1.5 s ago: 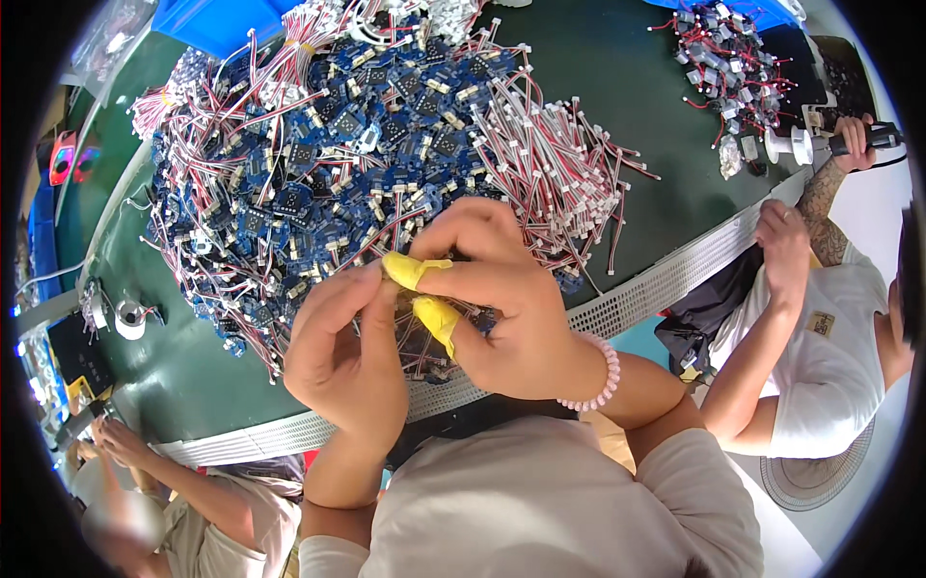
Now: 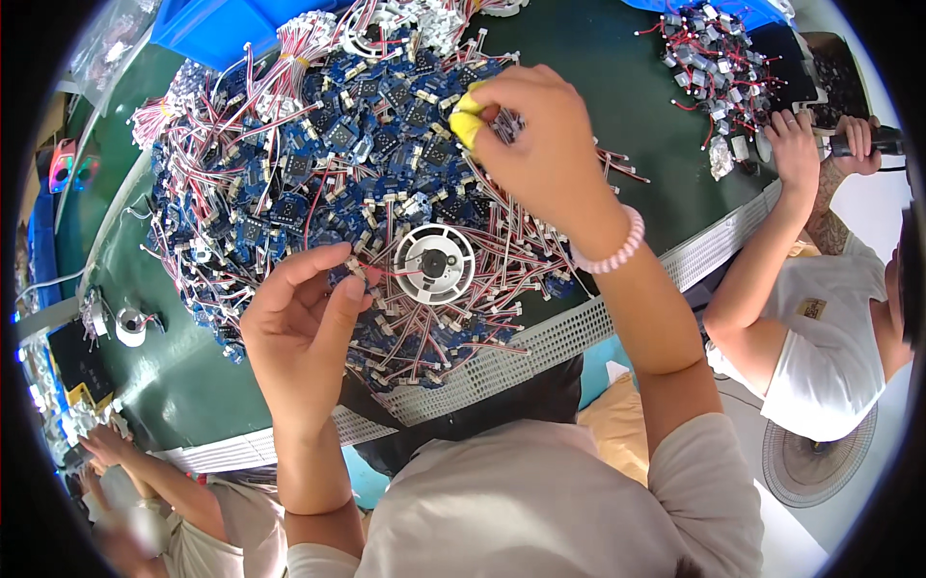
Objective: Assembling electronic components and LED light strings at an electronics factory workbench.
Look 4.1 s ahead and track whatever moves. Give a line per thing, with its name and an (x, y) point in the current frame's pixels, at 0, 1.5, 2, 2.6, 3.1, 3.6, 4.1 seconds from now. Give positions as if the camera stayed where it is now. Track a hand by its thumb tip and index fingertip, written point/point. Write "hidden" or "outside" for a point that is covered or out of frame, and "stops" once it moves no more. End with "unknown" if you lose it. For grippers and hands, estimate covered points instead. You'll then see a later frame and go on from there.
white round plastic housing: (434, 263) (413, 261) (220, 294) (119, 278) stops
white round plastic housing: hidden hidden hidden outside (511, 188) (418, 240) hidden
small blue circuit board: (352, 269) (393, 299) (164, 360) hidden hidden hidden hidden
small blue circuit board: hidden hidden hidden hidden hidden (367, 281) (393, 289)
left hand: (352, 281)/(342, 248) (390, 312)/(388, 285) (174, 351)/(156, 337) (237, 208)/(220, 177) (345, 204)/(337, 167) (368, 286)/(372, 257) (384, 294)/(386, 274)
right hand: (476, 128)/(477, 117) (430, 288)/(421, 278) outside outside (530, 188)/(530, 159) (415, 290)/(407, 271) (428, 295)/(417, 285)

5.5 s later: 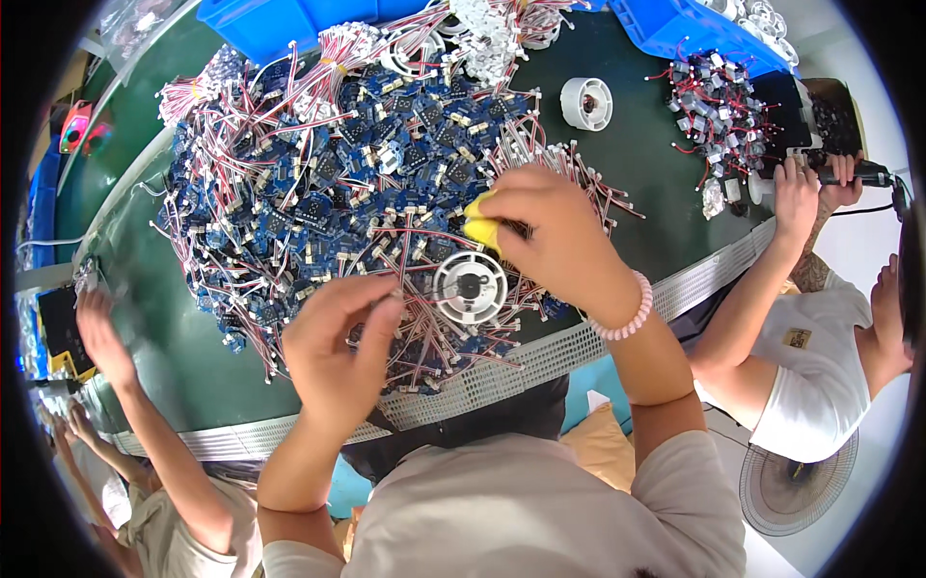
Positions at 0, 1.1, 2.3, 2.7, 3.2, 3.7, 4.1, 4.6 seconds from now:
white round plastic housing: (469, 286) (429, 272) (431, 281) (417, 301) (159, 269) (141, 282) stops
small blue circuit board: (394, 293) (383, 247) (399, 259) (377, 281) (118, 293) (140, 313) stops
red and white connector wire: hidden (474, 234) (464, 253) (459, 261) hidden hidden hidden hidden
red and white connector wire: hidden hidden hidden hidden (456, 216) (478, 214) (442, 238) (458, 270)
left hand: (390, 305)/(391, 288) (395, 265)/(392, 229) (401, 273)/(405, 238) (391, 296)/(390, 260) (127, 295)/(116, 278) (305, 239)/(302, 196) (362, 263)/(379, 232) (402, 288)/(399, 254)
right hand: (492, 227)/(487, 211) (461, 251)/(445, 228) (445, 267)/(437, 251) (433, 277)/(423, 261) (478, 219)/(457, 196) (490, 224)/(485, 199) (473, 248)/(460, 227) (445, 280)/(433, 258)

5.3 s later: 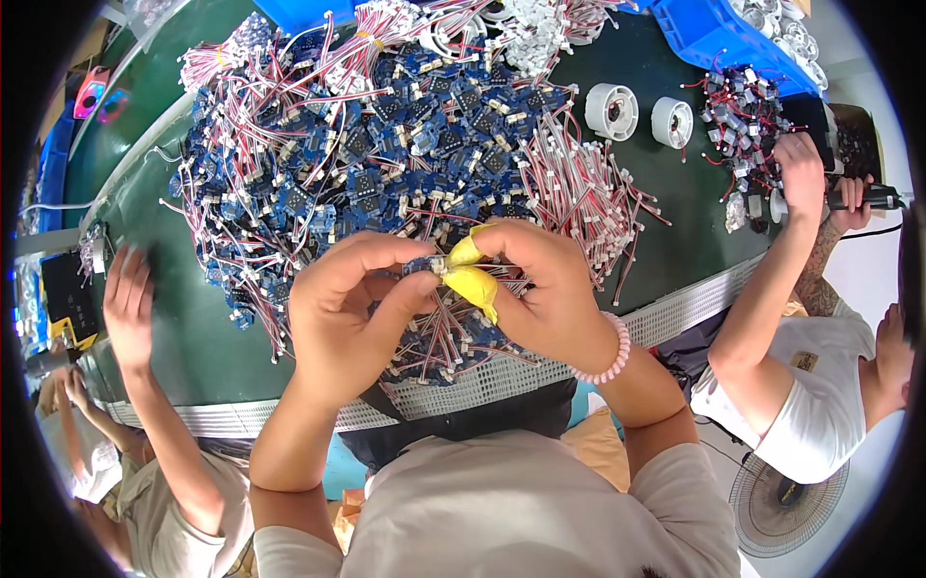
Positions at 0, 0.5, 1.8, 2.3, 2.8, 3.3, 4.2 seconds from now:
white round plastic housing: (611, 111) (611, 111) (611, 111) (611, 111) (612, 111) (474, 253) (454, 213)
small blue circuit board: (422, 266) (436, 293) (425, 276) (445, 332) (370, 259) (384, 237) (398, 258)
red and white connector wire: (492, 267) (511, 293) (500, 277) (531, 308) (420, 239) (422, 223) hidden
left hand: (427, 280)/(427, 247) (441, 300)/(443, 271) (430, 295)/(429, 261) (450, 338)/(462, 313) (382, 276)/(377, 237) (385, 249)/(385, 216) (390, 269)/(388, 248)
right hand: (467, 280)/(462, 260) (478, 297)/(475, 276) (471, 293)/(464, 270) (495, 329)/(482, 316) (623, 123)/(629, 101) (501, 212)/(483, 196) (436, 273)/(406, 248)

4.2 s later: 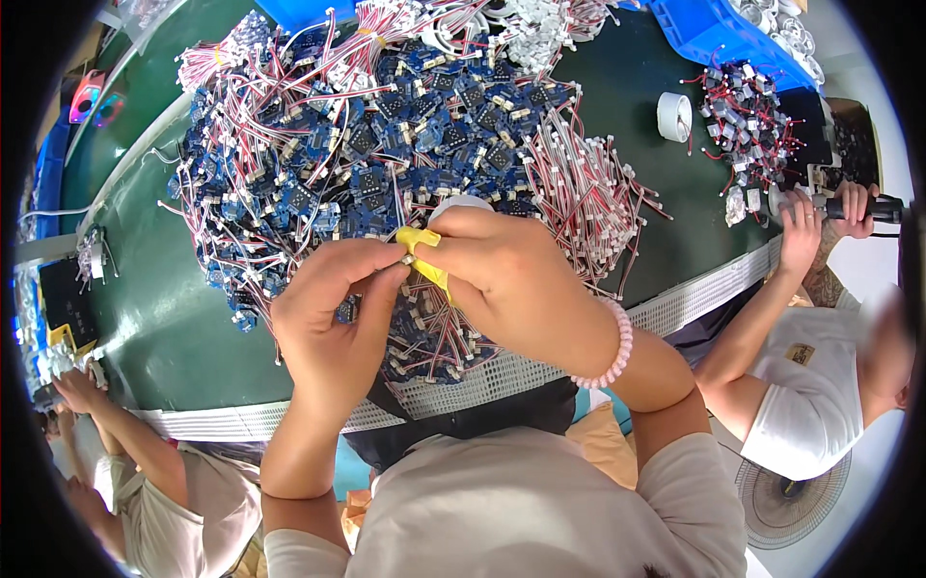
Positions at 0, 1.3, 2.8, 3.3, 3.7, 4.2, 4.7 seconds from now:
white round plastic housing: (460, 211) (164, 335) stops
white round plastic housing: (674, 117) (556, 184) hidden (490, 263) (479, 248) (461, 279) (467, 272)
small blue circuit board: (404, 257) hidden (186, 300) stops
small blue circuit board: hidden hidden (453, 260) (419, 241) (393, 237) (409, 231) (416, 232)
red and white connector wire: hidden hidden hidden hidden (554, 121) (488, 232) (478, 233)
left hand: (396, 268)/(395, 247) (300, 227)/(293, 200) (431, 269)/(431, 254) (407, 257)/(406, 234) (389, 250)/(382, 223) (415, 248)/(410, 211) (417, 251)/(415, 217)
right hand: (442, 272)/(412, 247) (614, 177)/(620, 159) (477, 277)/(473, 260) (552, 128)/(569, 125) (569, 136)/(566, 118) (468, 244)/(454, 217) (462, 251)/(448, 225)

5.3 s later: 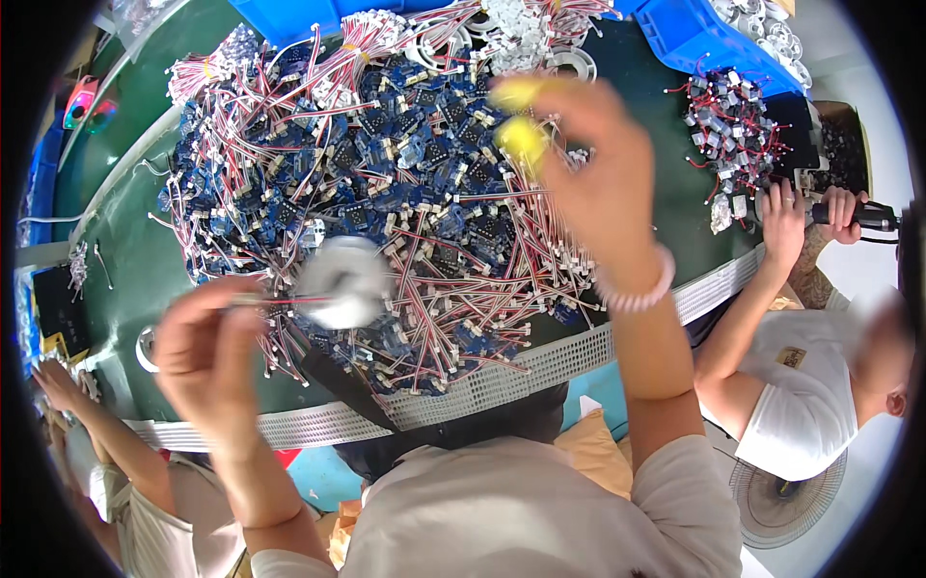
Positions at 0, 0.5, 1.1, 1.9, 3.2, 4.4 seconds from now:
white round plastic housing: (343, 282) (114, 291) (114, 291) hidden hidden hidden
white round plastic housing: (573, 66) (565, 87) (449, 280) hidden (462, 271) (453, 251)
small blue circuit board: (243, 301) (192, 294) (133, 284) hidden hidden hidden
small blue circuit board: hidden hidden (350, 238) (392, 285) (389, 252) (412, 268)
red and white connector wire: hidden hidden hidden hidden (432, 228) (483, 272)
left hand: (243, 310)/(231, 290) (207, 248)/(196, 223) (358, 250)/(351, 228) (382, 295)/(382, 271) (383, 265)/(380, 236) (414, 289)/(409, 253)
right hand: (507, 148)/(498, 116) (574, 88)/(568, 70) (461, 258)/(453, 238) (437, 289)/(418, 271) (482, 230)/(467, 215) (454, 285)/(453, 264)

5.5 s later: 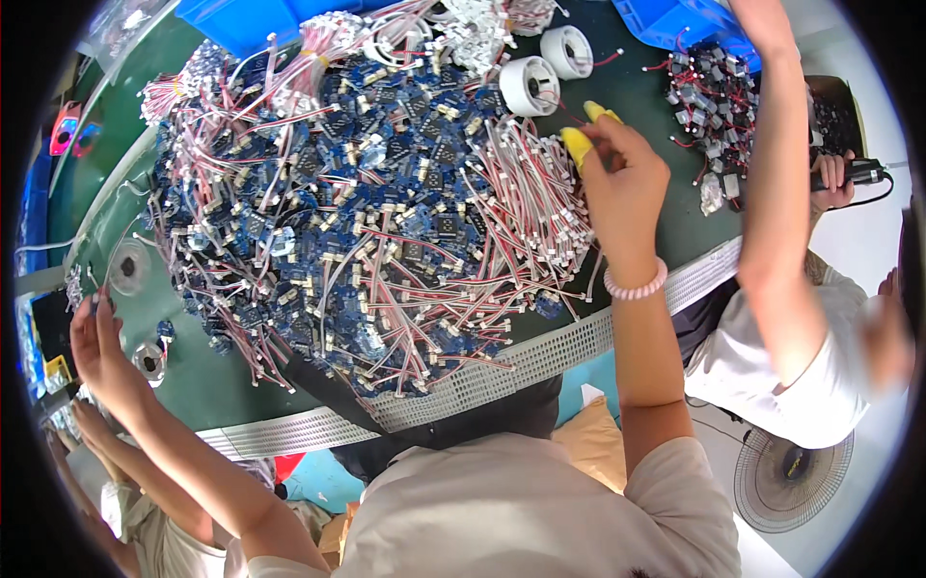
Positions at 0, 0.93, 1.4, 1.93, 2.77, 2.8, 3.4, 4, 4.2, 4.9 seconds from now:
white round plastic housing: (130, 267) (132, 302) stops
white round plastic housing: (530, 87) (455, 283) hidden hidden (431, 295) (431, 295) (431, 274) (433, 289) (429, 297) (415, 367)
small blue circuit board: hidden (362, 241) (377, 269) (393, 272) (399, 257) (400, 256) (372, 269) (380, 270) (376, 266) (388, 355)
red and white connector wire: hidden hidden hidden hidden hidden hidden (436, 201) (422, 254) (436, 263) hidden
left hand: (98, 308)/(92, 297) (364, 253)/(358, 228) (377, 282)/(376, 254) (383, 283)/(384, 257) (379, 264)/(376, 251) (377, 265)/(375, 250) (359, 268)/(363, 240) (380, 288)/(374, 257) (381, 284)/(372, 246) (381, 362)/(373, 340)
right hand: (577, 147)/(589, 120) (431, 274)/(424, 247) (434, 278)/(411, 254) (436, 280)/(419, 258) (436, 292)/(410, 252) (449, 262)/(433, 224) (465, 220)/(457, 189) (426, 270)/(419, 251) (431, 281)/(415, 264) (419, 348)/(412, 338)

